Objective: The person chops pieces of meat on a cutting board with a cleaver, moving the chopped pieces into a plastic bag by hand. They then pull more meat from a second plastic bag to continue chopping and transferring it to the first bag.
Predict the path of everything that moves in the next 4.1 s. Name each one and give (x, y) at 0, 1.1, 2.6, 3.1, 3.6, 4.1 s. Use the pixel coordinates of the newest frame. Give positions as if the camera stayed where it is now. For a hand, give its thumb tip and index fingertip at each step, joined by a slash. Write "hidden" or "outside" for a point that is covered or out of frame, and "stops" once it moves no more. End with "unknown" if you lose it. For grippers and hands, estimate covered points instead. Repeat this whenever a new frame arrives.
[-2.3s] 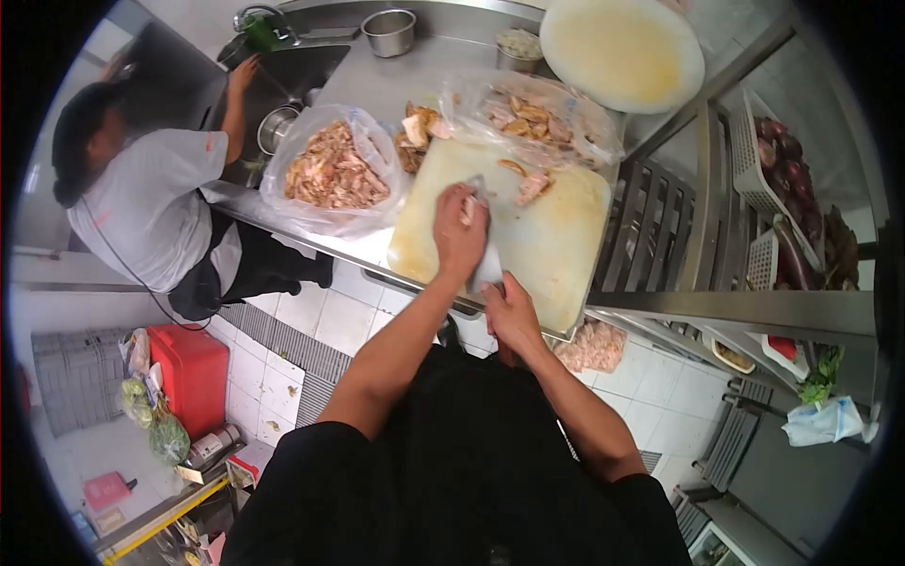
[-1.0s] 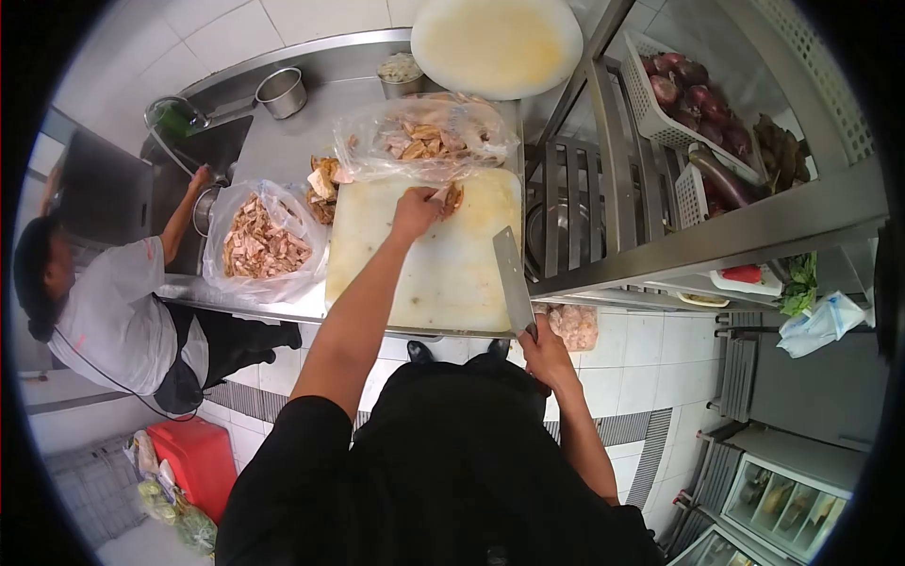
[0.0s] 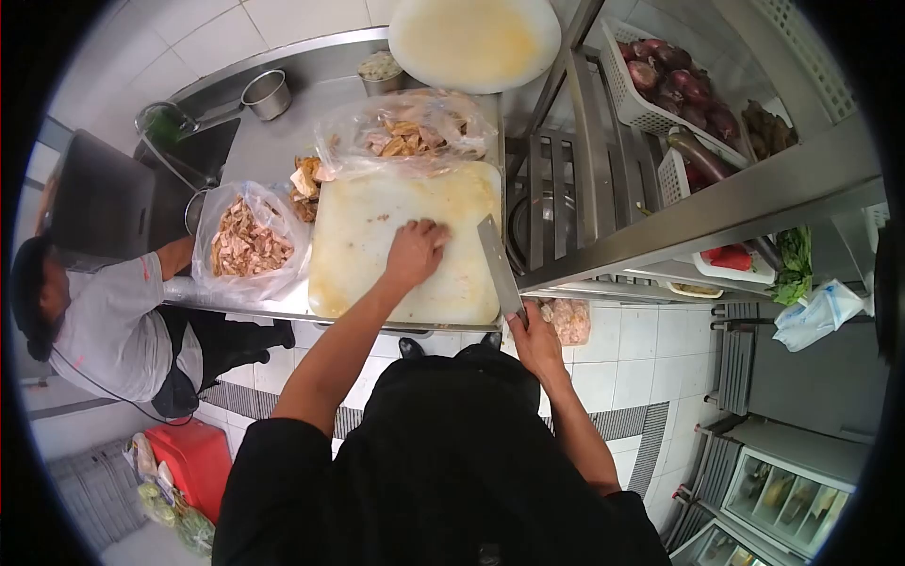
steel cleaver: (502, 276) (476, 245) (453, 232) (446, 254) (442, 252) (433, 225)
pinkish piece of cooked meat: (436, 232) (444, 265) (455, 274) stops
left hand: (440, 251)/(443, 233) (440, 270)/(434, 259) (447, 292)/(445, 275) (446, 290)/(444, 281) (443, 293)/(441, 284) (438, 297)/(438, 288)
right hand: (511, 316)/(520, 306) (494, 288)/(501, 277) (482, 271)/(495, 266) (472, 284)/(486, 279) (469, 284)/(480, 273) (461, 274)/(473, 261)

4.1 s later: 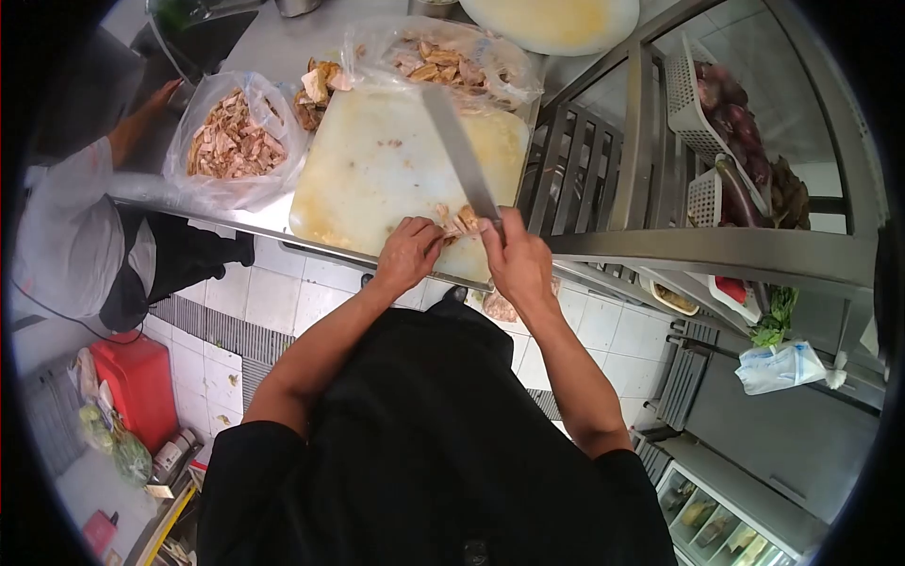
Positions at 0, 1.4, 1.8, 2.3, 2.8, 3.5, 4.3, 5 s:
steel cleaver: (464, 163) (424, 205) (529, 225) (449, 218) (466, 175) (504, 219) (499, 212) (501, 207)
pinkish piece of cooked meat: (457, 224) (464, 218) (467, 214) (433, 181) hidden hidden hidden hidden
clear plastic bag of large meat pieces: (441, 65) (441, 65) (441, 65) (441, 65) (441, 65) (441, 65) (470, 64) (456, 60)
left hand: (439, 242)/(441, 232) (425, 252)/(427, 248) (427, 204)/(424, 195) (444, 184)/(427, 162) (236, 118)/(237, 112) (251, 99)/(249, 87) (474, 27)/(478, 27) (423, 59)/(420, 56)
right hand: (482, 224)/(496, 214) (452, 244)/(466, 236) (534, 257)/(530, 262) (449, 251)/(456, 263) (470, 213)/(472, 219) (503, 264)/(507, 267) (503, 257)/(512, 262) (506, 249)/(513, 253)

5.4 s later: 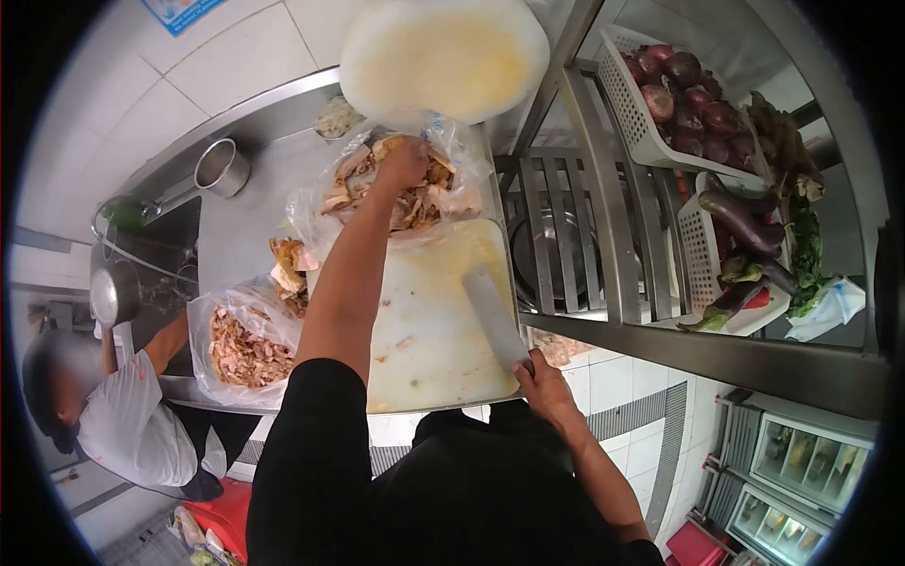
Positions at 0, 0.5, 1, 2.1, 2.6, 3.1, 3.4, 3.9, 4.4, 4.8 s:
left hand: (422, 152)/(418, 141) (426, 170)/(422, 155) (448, 152)/(443, 144) (406, 149)/(407, 145) (364, 180)/(352, 170) (384, 197)/(376, 171) (390, 179)/(395, 161) (369, 200)/(381, 182) (384, 200)/(396, 178) (376, 173)/(366, 169)

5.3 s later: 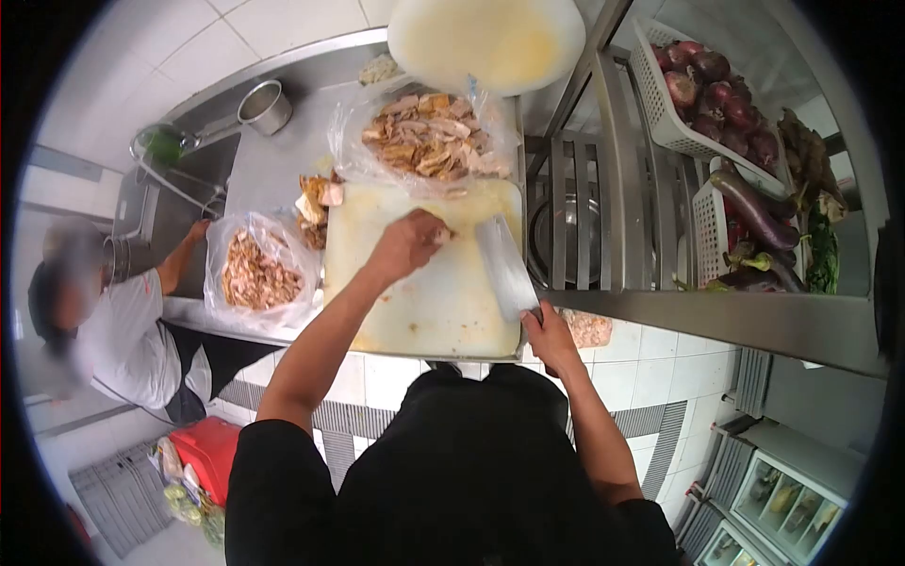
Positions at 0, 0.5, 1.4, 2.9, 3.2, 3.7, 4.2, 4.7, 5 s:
steel cleaver: (508, 275) (509, 274) (527, 296) (508, 322) (504, 316) (494, 304) (492, 308) (502, 315) (527, 310)
flat golden piece of meat: (441, 235) (432, 275) (471, 316) (493, 319) (491, 317) (488, 317) (484, 316) (479, 317) (474, 325)
left hand: (439, 245)/(437, 227) (416, 259)/(421, 244) (452, 312)/(451, 288) (469, 259)/(460, 238) (470, 259)/(460, 239) unknown
right hand: (523, 313)/(533, 310) (523, 312)/(531, 313) (532, 331)/(533, 334) (521, 353)/(520, 357) (513, 349)/(511, 352) (501, 337)/(503, 340) (501, 342)/(509, 342) (514, 357)/(523, 355) (536, 352)/(544, 345)

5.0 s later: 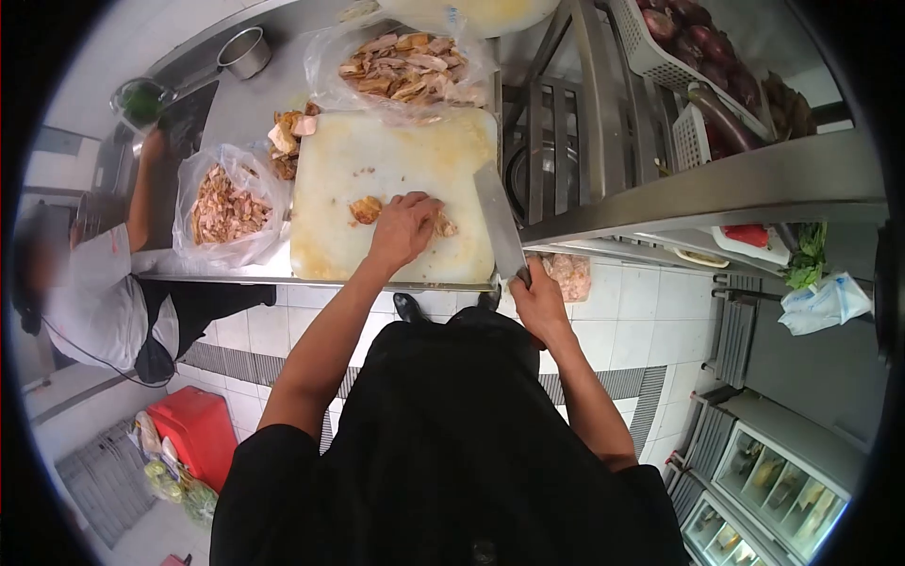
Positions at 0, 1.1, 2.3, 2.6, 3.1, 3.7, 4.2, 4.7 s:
steel cleaver: (502, 231) (451, 257) (421, 212) (420, 218) (413, 199) (411, 219) (407, 214) (407, 192)
small browned piece of meat: (365, 211) (382, 246) (434, 240) (436, 238) (438, 235) (435, 241) (435, 239) (437, 234)
flat golden piece of meat: (443, 224) (414, 212) stops
left hand: (429, 224)/(435, 201) (390, 258)/(375, 244) (419, 248)/(421, 241) unknown
right hand: (512, 274)/(521, 269) (491, 288)/(502, 283) (457, 245)/(470, 242) (456, 251)/(466, 246) (451, 244)/(464, 239) (450, 250)/(465, 246) (443, 253)/(458, 249) (439, 243)/(455, 242)

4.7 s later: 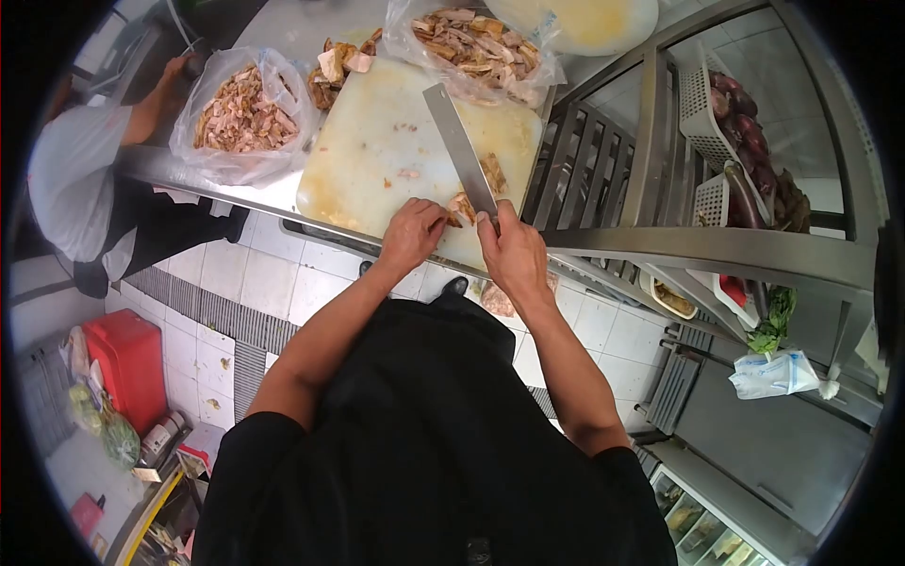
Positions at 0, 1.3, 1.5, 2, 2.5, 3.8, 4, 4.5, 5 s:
steel cleaver: (464, 160) (538, 193) (475, 238) (479, 197) (470, 197) (463, 183) (494, 138) (491, 142) (456, 185)
small browned piece of meat: (458, 211) (460, 206) (468, 206) (473, 198) (478, 188) stops
flat golden piece of meat: (491, 174) (489, 160) (428, 152) (472, 225) (463, 225) (459, 218) stops
left hand: (441, 223)/(443, 218) (464, 159)/(474, 155) (405, 136)/(411, 128) (444, 220)/(451, 198) (443, 240)/(443, 216) (440, 230)/(442, 213) unknown
right hand: (480, 219)/(493, 223) (535, 237)/(541, 247) (499, 283)/(507, 285) (493, 240)/(500, 236) (488, 240)/(501, 241) (481, 228)/(495, 224) (494, 208)/(508, 207) (496, 209)/(510, 204) (476, 230)/(488, 227)

